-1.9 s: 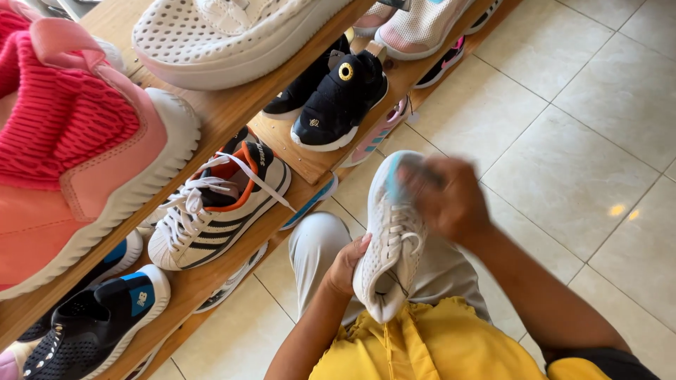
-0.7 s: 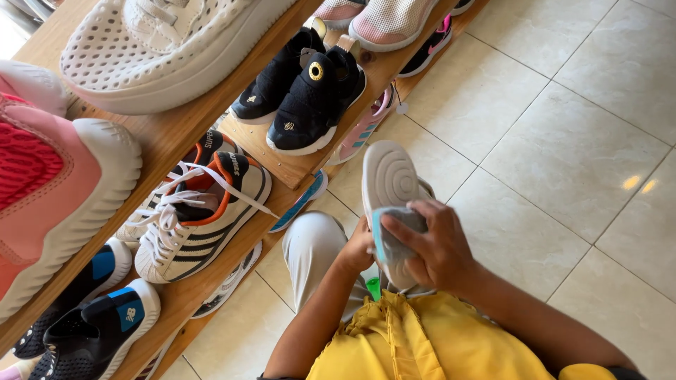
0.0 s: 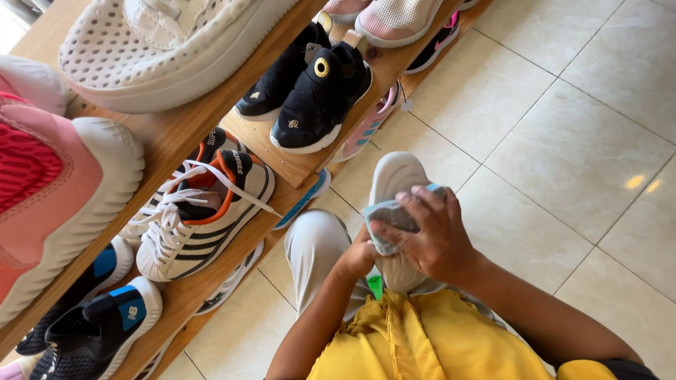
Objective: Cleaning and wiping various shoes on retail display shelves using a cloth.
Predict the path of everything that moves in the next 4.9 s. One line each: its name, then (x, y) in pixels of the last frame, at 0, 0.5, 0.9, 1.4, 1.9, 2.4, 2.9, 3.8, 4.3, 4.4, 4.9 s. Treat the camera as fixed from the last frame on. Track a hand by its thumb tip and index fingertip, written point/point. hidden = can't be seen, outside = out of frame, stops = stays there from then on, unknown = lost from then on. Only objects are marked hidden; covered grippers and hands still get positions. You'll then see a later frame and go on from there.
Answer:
blue-grey cleaning cloth: (395, 220) (408, 166) (422, 191) (417, 228) (387, 250) (406, 230) (449, 166) (412, 206) (445, 146) (403, 190) (443, 154)
white perforated sneaker: (399, 216) (397, 224) (384, 214) (375, 216) (373, 213) (375, 231) (374, 240) (403, 203) (413, 205) stops
left hand: (388, 252)/(402, 222) (389, 255)/(400, 234) (374, 218)/(391, 207) (359, 195)/(388, 192) (340, 194)/(371, 187) (352, 208)/(391, 205) (351, 221)/(398, 224) (412, 244)/(363, 188) (411, 235)/(386, 188) (411, 235)/(385, 188) (411, 231)/(390, 184)
right hand: (420, 197)/(405, 182) (409, 209)/(389, 193) (418, 226)/(399, 212) (424, 233)/(402, 218) (398, 250)/(386, 244) (408, 242)/(399, 236) (437, 190)/(431, 176) (419, 218)/(402, 203) (443, 165)/(424, 147) (427, 173)/(407, 161) (447, 180)/(429, 161)

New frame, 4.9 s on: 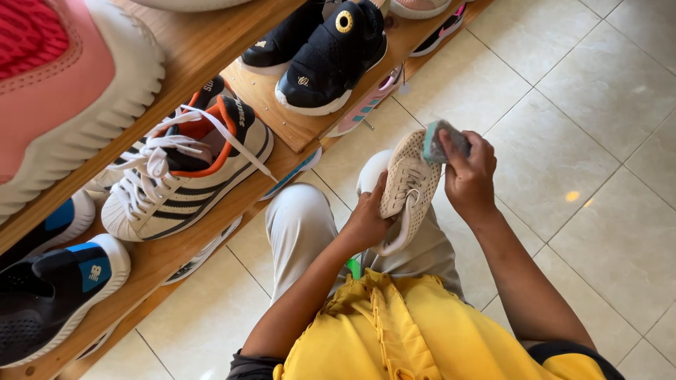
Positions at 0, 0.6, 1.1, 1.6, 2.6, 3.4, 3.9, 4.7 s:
blue-grey cleaning cloth: (444, 142) (392, 248) (429, 202) (432, 195) outside outside outside outside
white perforated sneaker: (407, 191) (397, 180) (408, 203) (392, 135) outside outside stops
left hand: (397, 218)/(383, 167) (384, 213)/(390, 187) (393, 221)/(403, 196) (401, 185)/(368, 144) (370, 173)/(364, 148) (360, 169)/(365, 158) (386, 159)/(387, 152) (399, 157)/(409, 142)
right hand: (442, 170)/(429, 148) (417, 213)/(406, 201) (433, 216)/(418, 202) (433, 200)/(451, 168) outside outside outside outside

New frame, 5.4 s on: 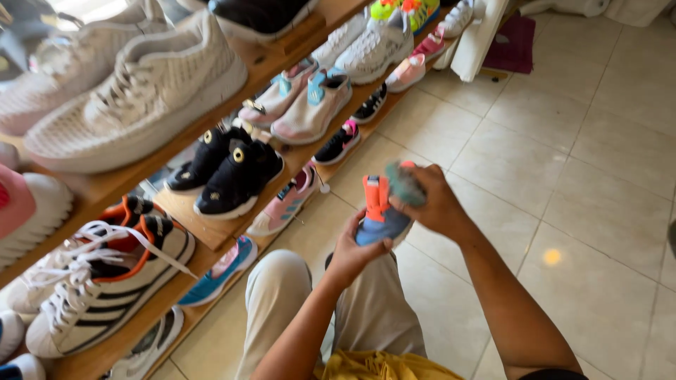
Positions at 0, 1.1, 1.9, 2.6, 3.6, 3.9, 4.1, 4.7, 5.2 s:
blue-grey cleaning cloth: (405, 185) (351, 225) (327, 256) (349, 235) (364, 236) (392, 206) (342, 245) (394, 217) (342, 241)
blue and orange child's sneaker: (382, 211) (335, 226) (339, 222) (334, 224) (345, 232) (350, 235) (356, 224) (345, 231) (320, 236)
left hand: (391, 245)/(370, 205) (320, 253)/(326, 237) (320, 247)/(329, 238) (316, 247)/(325, 238) (327, 262)/(321, 231) (322, 261)/(318, 240) (329, 261)/(316, 237) (330, 269)/(324, 234) (332, 258)/(328, 235)
right hand: (400, 209)/(401, 183) (360, 230)/(346, 213) (357, 227)/(358, 216) (382, 223)/(372, 203) (381, 240)/(374, 216) (382, 232)/(370, 211) (365, 239)/(361, 221) (400, 229)/(392, 214) (347, 258)/(346, 229)

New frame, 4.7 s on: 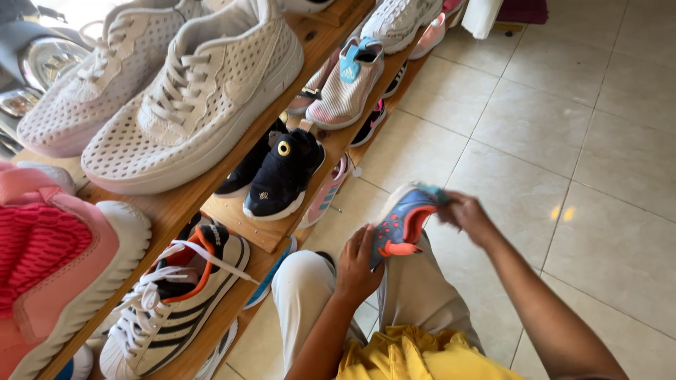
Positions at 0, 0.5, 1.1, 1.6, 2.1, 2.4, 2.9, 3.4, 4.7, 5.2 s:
blue-grey cleaning cloth: (435, 196) (396, 232) (399, 243) (431, 195) (405, 225) (418, 204) (388, 255) (403, 235) (497, 50) outside
blue and orange child's sneaker: (401, 222) (371, 229) (381, 238) (378, 243) (373, 246) (373, 250) (378, 241) (381, 247) (456, 36) outside
left hand: (379, 259)/(373, 225) (382, 248)/(371, 223) (356, 242)/(383, 234) (357, 242)/(387, 240) (354, 239)/(386, 237) (354, 246)/(384, 245) (361, 249)/(384, 242) (360, 248)/(388, 245) (383, 209)/(366, 186) (386, 211)/(391, 202)
right hand: (443, 208)/(432, 193) (403, 249)/(400, 219) (399, 255)/(384, 250) (418, 230)/(406, 215) (414, 224)/(408, 203) (410, 221)/(401, 204) (405, 240)/(391, 224) (408, 243)/(394, 233) (452, 68)/(478, 31) outside

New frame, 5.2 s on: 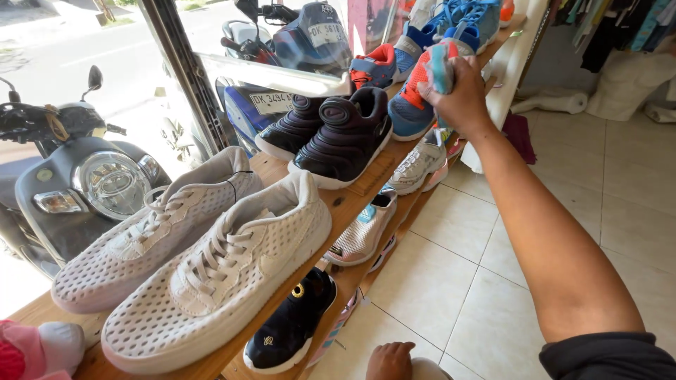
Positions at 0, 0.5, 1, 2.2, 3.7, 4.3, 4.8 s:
blue-grey cleaning cloth: (440, 70) (434, 37) (352, 72) (545, 162) outside outside outside
blue and orange child's sneaker: (420, 93) (406, 96) stops
blue and orange child's sneaker with red tag: (373, 68) (373, 68) hidden (489, 138) outside outside outside
left hand: (406, 355)/(412, 345) (411, 360)/(416, 348) (409, 339)/(414, 336) (395, 345)/(395, 324) outside outside outside/(431, 374)
right hand: (423, 86)/(444, 69) (407, 69)/(424, 46) (356, 73)/(355, 62) (496, 176)/(533, 140) outside outside outside

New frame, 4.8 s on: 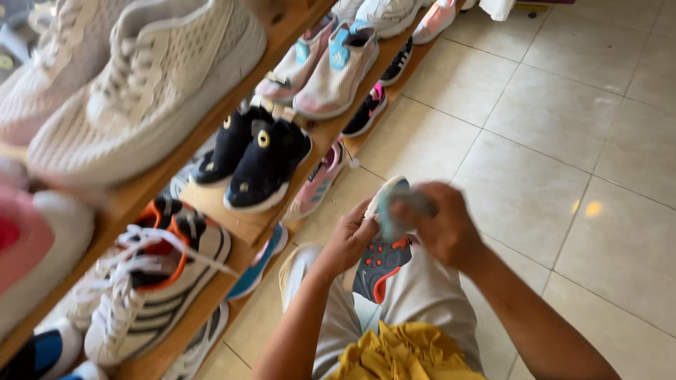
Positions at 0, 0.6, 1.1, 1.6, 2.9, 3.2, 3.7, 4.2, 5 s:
blue-grey cleaning cloth: (401, 211) (424, 77) (509, 33) outside hidden hidden hidden hidden outside
blue and orange child's sneaker with red tag: (382, 245) (420, 129) (468, 82) outside hidden hidden hidden outside outside
left hand: (379, 215)/(391, 198) (411, 107)/(419, 106) (439, 40)/(440, 43) outside unknown
right hand: (416, 223)/(400, 208) (444, 100)/(433, 79) (522, 49)/(495, 55) outside unknown

